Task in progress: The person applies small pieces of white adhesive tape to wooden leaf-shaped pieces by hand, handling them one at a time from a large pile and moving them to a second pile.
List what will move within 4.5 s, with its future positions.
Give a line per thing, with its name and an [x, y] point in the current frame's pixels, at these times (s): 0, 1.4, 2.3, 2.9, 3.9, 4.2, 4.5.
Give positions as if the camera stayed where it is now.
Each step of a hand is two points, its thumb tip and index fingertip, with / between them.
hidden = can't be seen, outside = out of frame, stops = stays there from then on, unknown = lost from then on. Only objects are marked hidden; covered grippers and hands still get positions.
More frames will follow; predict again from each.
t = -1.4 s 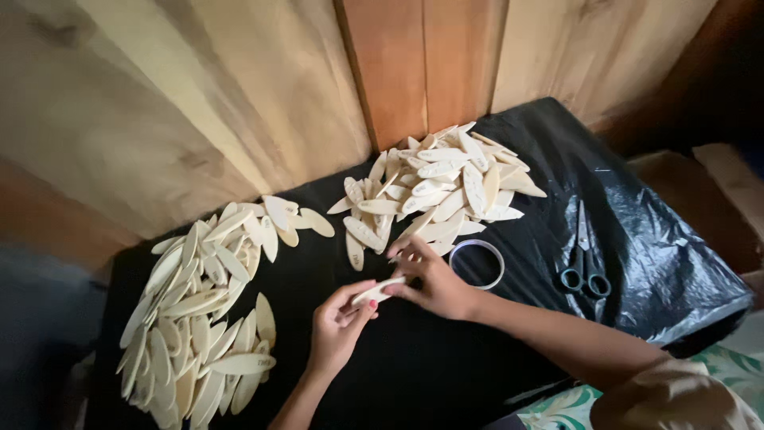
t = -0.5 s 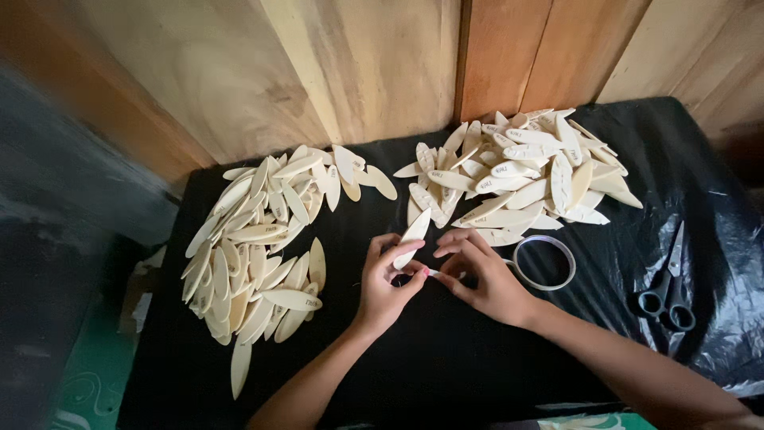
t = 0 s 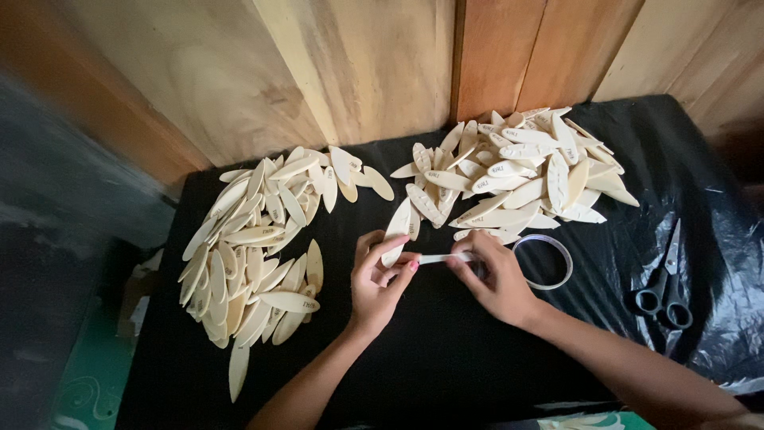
wooden leaf-shaped piece: hidden hidden [296, 210] [405, 229] [445, 251] [450, 256] [441, 263]
white adhesive tape strip: [439, 258] [471, 253] [472, 253] [464, 248] [461, 261] stops
left hand: [416, 267]/[409, 238] [396, 262]/[388, 236] [334, 229]/[307, 213] [401, 254]/[399, 233] [433, 281]/[434, 247] [434, 281]/[440, 255] [428, 270]/[433, 256]
right hand: [451, 262]/[453, 259] [465, 255]/[476, 256] [466, 254]/[476, 255] [457, 256]/[469, 251] [448, 267]/[460, 262] [440, 272]/[453, 265] [442, 269]/[453, 262]

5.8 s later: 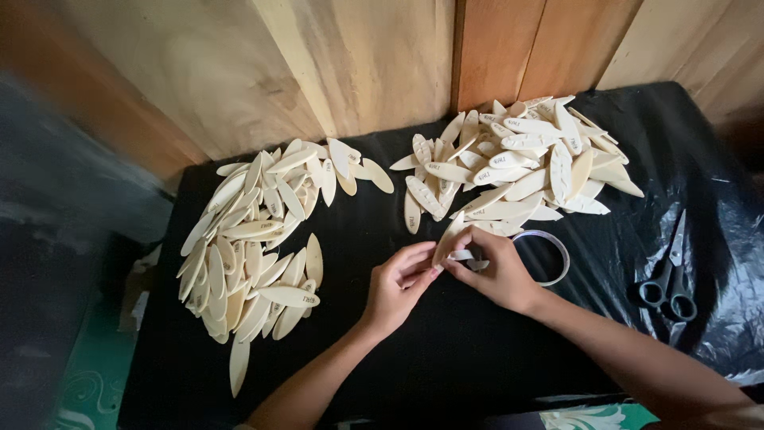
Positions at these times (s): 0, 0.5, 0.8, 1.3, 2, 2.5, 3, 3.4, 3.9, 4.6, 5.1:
wooden leaf-shaped piece: [448, 241] [448, 244] [448, 244] [448, 244] [440, 254] [440, 259] [444, 260] [439, 255] [441, 256] [437, 261] [430, 269]
left hand: [437, 272]/[435, 244] [439, 271]/[438, 248] [440, 272]/[439, 249] [443, 276]/[440, 251] [432, 270]/[425, 257] [436, 276]/[430, 264] [439, 284]/[437, 249] [433, 271]/[434, 245] [435, 274]/[438, 250] [437, 273]/[432, 266] [428, 273]/[426, 268]

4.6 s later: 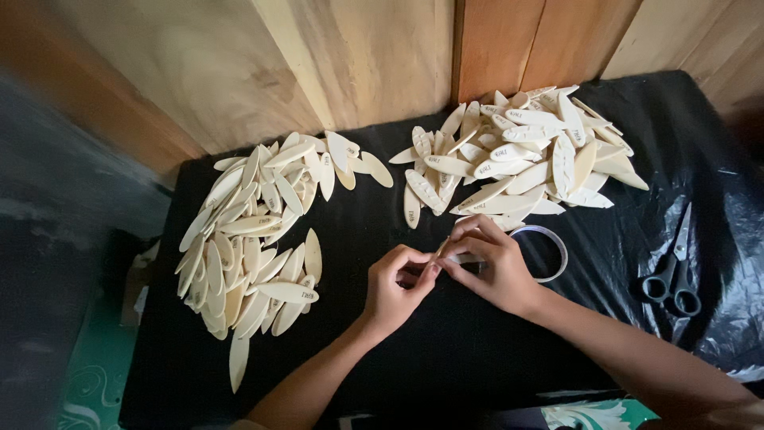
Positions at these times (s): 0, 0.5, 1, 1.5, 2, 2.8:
wooden leaf-shaped piece: [436, 256] [428, 264] [426, 269] [425, 267] [428, 266] [421, 273]
roll of white tape: [537, 253] [527, 257] [526, 256] [525, 258] [524, 258] [515, 260]

